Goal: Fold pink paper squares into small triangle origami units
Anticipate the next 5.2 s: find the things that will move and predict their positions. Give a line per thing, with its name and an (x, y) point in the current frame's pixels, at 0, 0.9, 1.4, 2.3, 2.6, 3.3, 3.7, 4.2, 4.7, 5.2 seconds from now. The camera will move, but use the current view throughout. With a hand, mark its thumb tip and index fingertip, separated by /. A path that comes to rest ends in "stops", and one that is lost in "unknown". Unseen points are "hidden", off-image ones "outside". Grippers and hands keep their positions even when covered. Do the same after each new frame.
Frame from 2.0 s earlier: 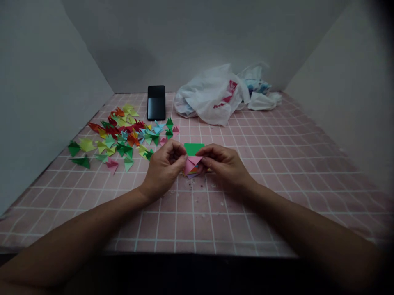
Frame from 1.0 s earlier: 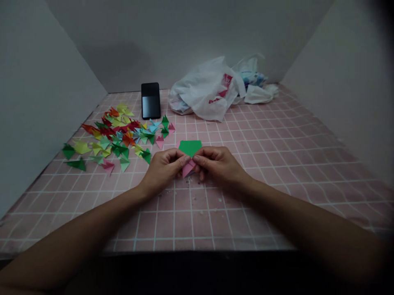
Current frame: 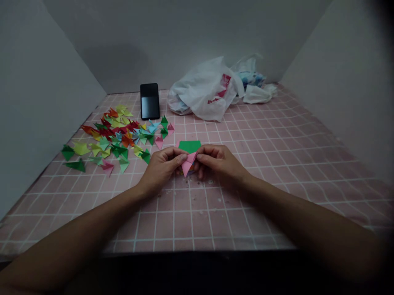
pink folded origami paper: (188, 163) (188, 168) (188, 169) (192, 167) (191, 169) (189, 173) (188, 168) (187, 167) (188, 168) (187, 161)
right hand: (193, 158)/(196, 162) (195, 161)/(194, 167) (191, 159)/(194, 166) (195, 152)/(202, 162) (190, 157)/(197, 164) (187, 162)/(194, 171) (187, 161)/(193, 173) (186, 160)/(194, 168) (185, 166)/(189, 173) (186, 164)/(189, 170)

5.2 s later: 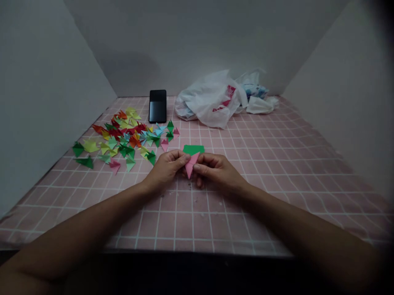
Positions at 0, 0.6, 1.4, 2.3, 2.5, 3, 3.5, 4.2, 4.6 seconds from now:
pink folded origami paper: (191, 164) (192, 165) (198, 164) (196, 165) (199, 165) (201, 167) (202, 170) (202, 173) (201, 173)
left hand: (195, 156)/(188, 165) (199, 160)/(192, 168) (198, 163)/(192, 161) (194, 168)/(192, 177) (192, 169)/(192, 178) (195, 171)/(195, 178) (198, 161)/(198, 166) (199, 164)/(194, 170) (199, 164)/(192, 170)
right hand: (191, 166)/(193, 173) (190, 168)/(194, 173) (197, 166)/(199, 170) (204, 167)/(201, 169) (204, 165)/(198, 168) (206, 163)/(200, 165) (204, 165)/(201, 174) (201, 167)/(197, 172) (200, 168)/(191, 168)

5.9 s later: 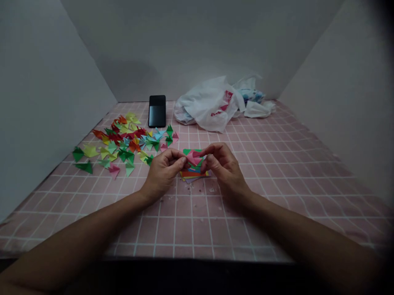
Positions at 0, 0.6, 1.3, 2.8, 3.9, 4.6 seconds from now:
pink folded origami paper: (194, 158) (194, 161) (192, 169) (193, 174) (193, 174) (190, 171)
left hand: (189, 158)/(185, 159) (192, 159)/(189, 157) (194, 166)/(191, 166) (195, 168)/(194, 169) (196, 168)/(194, 172) (192, 165)/(188, 167)
right hand: (203, 157)/(205, 154) (197, 165)/(195, 167) (194, 168)/(193, 174) (195, 168)/(196, 174) (197, 169)/(199, 174) (192, 172)/(193, 176)

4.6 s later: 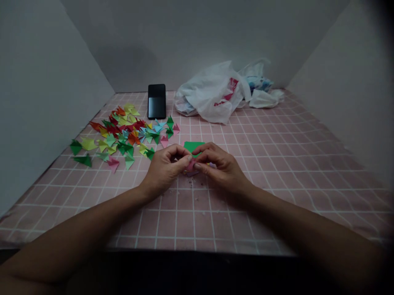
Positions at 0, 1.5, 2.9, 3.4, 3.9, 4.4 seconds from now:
pink folded origami paper: (191, 165) (193, 167) (193, 173) (195, 162) stops
left hand: (193, 157)/(190, 160) (196, 157)/(192, 161) (197, 163)/(192, 166) (201, 164)/(195, 163) (196, 160)/(192, 164) (198, 163)/(195, 166)
right hand: (193, 165)/(195, 169) (196, 162)/(198, 165) (190, 167)/(194, 174) (198, 158)/(198, 162) stops

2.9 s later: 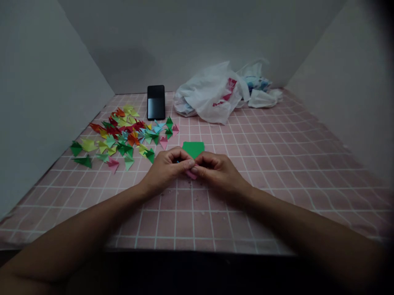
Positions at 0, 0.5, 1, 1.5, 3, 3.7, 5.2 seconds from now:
pink folded origami paper: (191, 173) (194, 162) (195, 161) (195, 159) (192, 161) (192, 158) (194, 155)
right hand: (189, 167)/(193, 174) (196, 158)/(197, 162) (196, 160)/(197, 162) (196, 159)/(197, 162) (196, 158)/(200, 165) (196, 158)/(200, 167) (192, 159)/(197, 164)

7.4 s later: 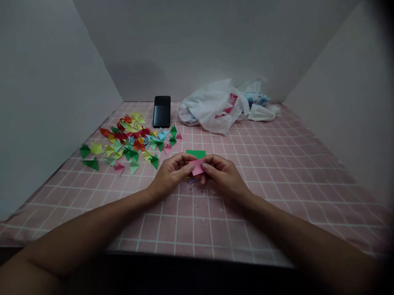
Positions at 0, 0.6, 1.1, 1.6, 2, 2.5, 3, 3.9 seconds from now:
left hand: (197, 165)/(196, 161) (193, 159)/(193, 162) (196, 161)/(194, 162) (199, 169)/(194, 165) (198, 168)/(195, 165) (197, 169)/(196, 167) (197, 168)/(197, 168) (200, 169)/(194, 175)

